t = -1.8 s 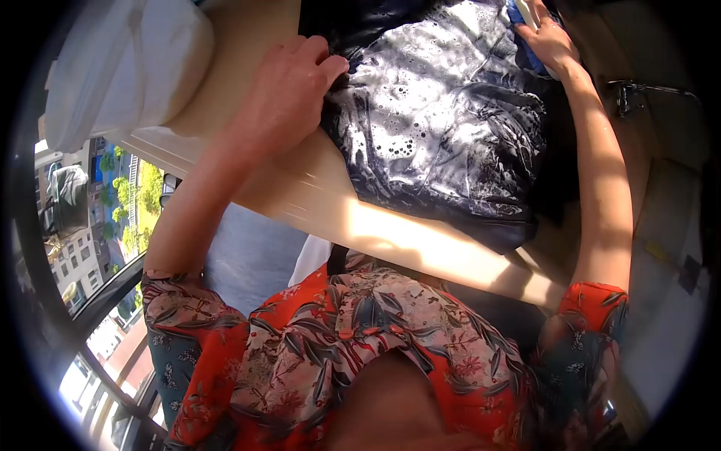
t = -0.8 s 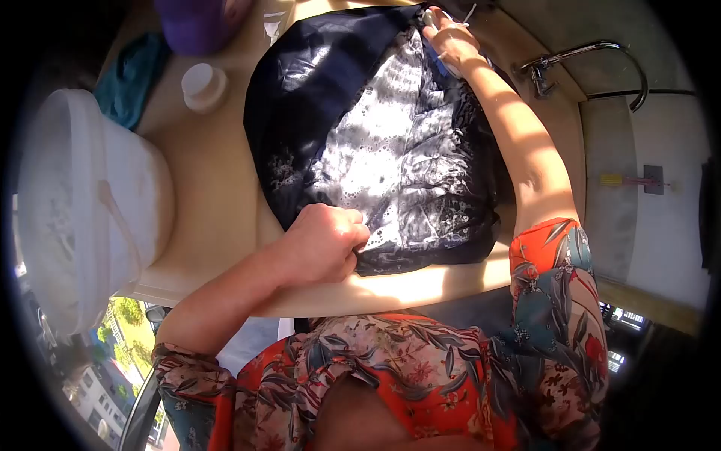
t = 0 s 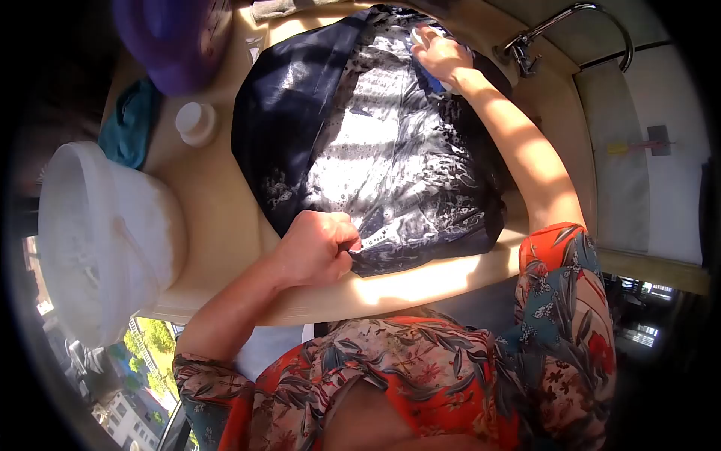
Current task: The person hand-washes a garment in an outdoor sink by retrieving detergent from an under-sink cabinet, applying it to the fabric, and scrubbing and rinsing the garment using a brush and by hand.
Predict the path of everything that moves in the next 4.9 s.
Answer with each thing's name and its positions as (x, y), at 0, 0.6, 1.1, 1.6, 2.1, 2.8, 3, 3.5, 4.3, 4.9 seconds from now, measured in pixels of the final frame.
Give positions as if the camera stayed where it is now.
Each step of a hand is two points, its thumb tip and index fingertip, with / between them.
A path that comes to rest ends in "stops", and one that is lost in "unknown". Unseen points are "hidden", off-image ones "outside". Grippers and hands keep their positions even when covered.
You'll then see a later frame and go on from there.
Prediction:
dark navy garment: (366, 141) (359, 142) (372, 170) (367, 155) (366, 161) (365, 162) (367, 161) (377, 188) (360, 163) (361, 151)
white scrub brush with blue bristles: (428, 59) (384, 109) (317, 121) (382, 84) (441, 58) (377, 104) (374, 97) (332, 140) (422, 43) (435, 90)
left hand: (341, 254)/(354, 249) (272, 45)/(291, 22) (296, 158)/(300, 135) (296, 172)/(314, 142) (298, 176)/(315, 148) (297, 180)/(315, 152) (297, 177)/(315, 150) (295, 172)/(311, 149) (280, 148)/(286, 140) (243, 7)/(244, 4)
right hand: (408, 55)/(410, 45) (369, 98)/(376, 71) (301, 122)/(294, 79) (368, 74)/(370, 45) (415, 50)/(415, 35) (374, 94)/(372, 63) (362, 86)/(366, 57) (339, 131)/(339, 95) (392, 23)/(395, 2) (425, 87)/(430, 49)

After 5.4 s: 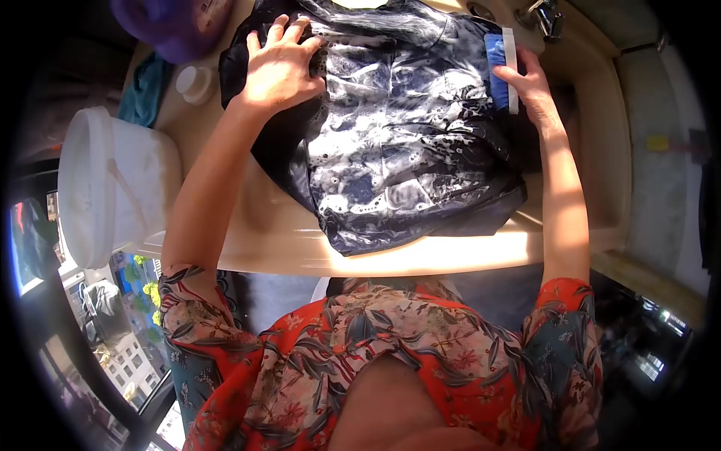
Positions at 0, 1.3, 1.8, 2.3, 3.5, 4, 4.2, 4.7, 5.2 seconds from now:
dark navy garment: (383, 118) (386, 75) (340, 94) (341, 108) (385, 113) (405, 82) (418, 95) (438, 113) (454, 118)
white scrub brush with blue bristles: (504, 71) hidden (346, 135) (361, 47) (393, 58) (383, 105) (465, 31) (503, 55) (559, 129)
left hand: (304, 76)/(320, 36) (398, 145)/(412, 114) (346, 231)/(344, 226) (353, 230)/(352, 223) (376, 214)/(386, 198) (366, 211)/(375, 199) (367, 210)/(371, 201) (372, 207)/(375, 194) (367, 205)/(369, 198)
right hand: (493, 64)/(499, 46) outside (356, 144)/(328, 106) (358, 55)/(346, 24) (381, 63)/(378, 29) (387, 95)/(370, 57) (445, 25)/outside (500, 40)/(499, 21) (557, 128)/(559, 103)

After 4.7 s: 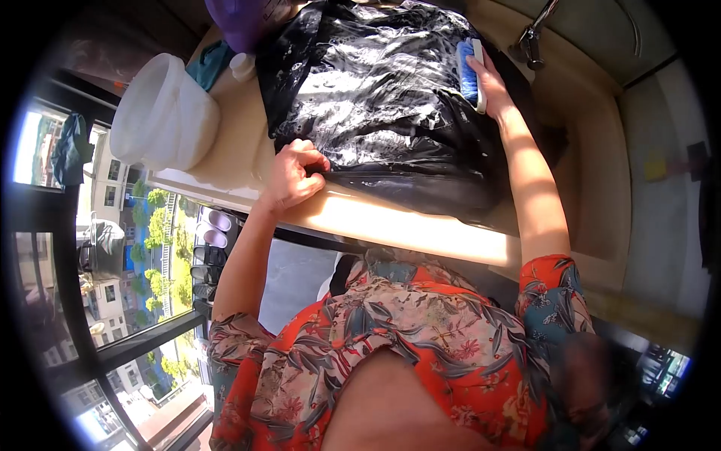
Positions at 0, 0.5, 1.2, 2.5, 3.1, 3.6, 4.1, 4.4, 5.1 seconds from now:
dark navy garment: (383, 107) (403, 116) (385, 120) (326, 108) (347, 106) (386, 118) (568, 180) (556, 187) (533, 180)
white scrub brush with blue bristles: (472, 74) (540, 152) (553, 166) (363, 52) (237, 115) stops
left hand: (318, 177)/(324, 168) (317, 178)/(319, 172) (314, 178)/(322, 170) (310, 188)/(321, 182) (314, 185)/(318, 179) (332, 153)/(305, 129) (553, 159)/(545, 144) (544, 125)/(546, 121) (517, 127)/(520, 123)
right hand: (466, 59)/(472, 45) (536, 150)/(543, 128) (547, 162)/(549, 142) (353, 52)/(358, 33) (365, 39)/(375, 17) (431, 50)/(443, 59) (636, 177)/(634, 165) (607, 194)/(614, 174) (569, 148)/(563, 129)

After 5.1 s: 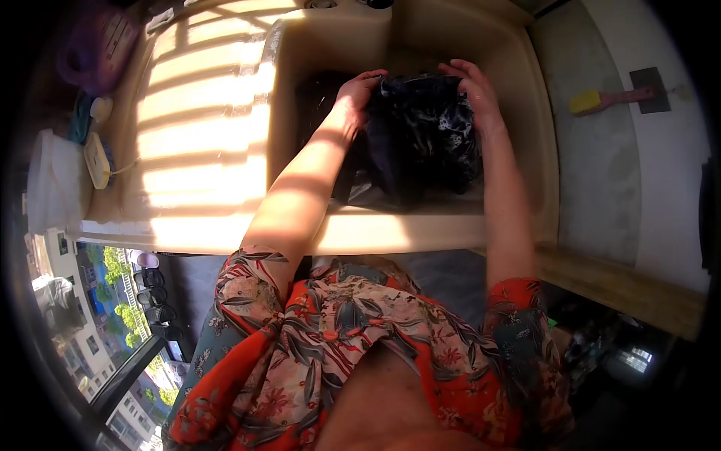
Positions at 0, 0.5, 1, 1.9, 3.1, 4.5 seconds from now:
dark navy garment: (415, 135) (405, 139) (395, 143) (393, 142) (407, 146) (393, 146)
left hand: (382, 77)/(386, 71) (387, 94)/(391, 97) (389, 85)/(396, 79) (387, 80)/(402, 84) (414, 125)/(391, 102) (380, 93)/(379, 77)
right hand: (461, 88)/(451, 67) (363, 82)/(373, 87) (390, 70)/(388, 80) (387, 56)/(390, 73) (423, 68)/(435, 83) (346, 102)/(355, 103)

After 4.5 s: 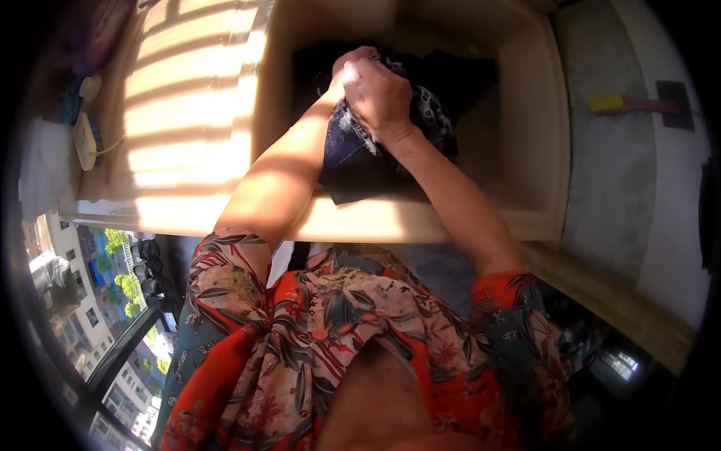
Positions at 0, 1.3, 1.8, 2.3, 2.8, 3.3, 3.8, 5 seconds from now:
dark navy garment: (394, 124) (400, 121) (421, 125) (441, 130) (460, 135) (448, 155) (453, 150) (463, 143)
right hand: (344, 73)/(354, 74) (399, 46)/(394, 60) unknown

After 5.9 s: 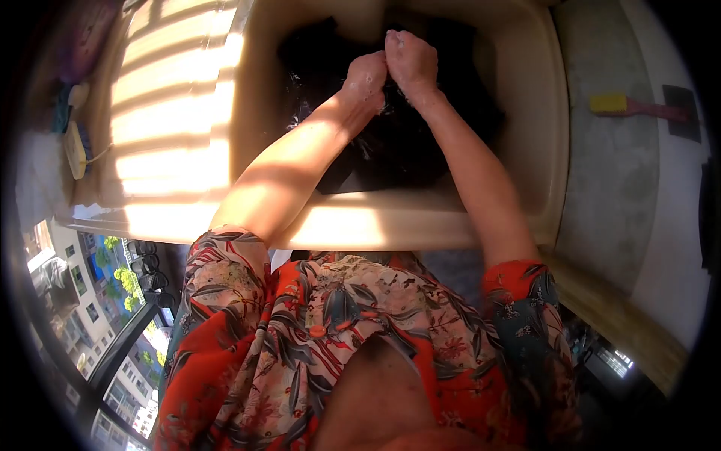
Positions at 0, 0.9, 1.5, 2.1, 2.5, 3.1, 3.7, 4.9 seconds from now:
dark navy garment: (397, 118) (397, 107) (392, 121) (402, 120) (409, 142) (411, 140) (407, 163) (403, 163)
left hand: (381, 57)/(394, 63) (378, 26)/(390, 41) (362, 55)/(376, 56) (400, 98)/(388, 87) (382, 126)/(365, 99) (433, 60)/(410, 57) (407, 94)/(409, 94) (406, 101)/(407, 96)
right hand: (379, 38)/(382, 48) (430, 56)/(434, 65) (357, 43)/(365, 56) (411, 47)/(411, 40) (447, 129)/(449, 131) (443, 69)/(447, 67) (391, 75)/(394, 81) (393, 77)/(400, 83)

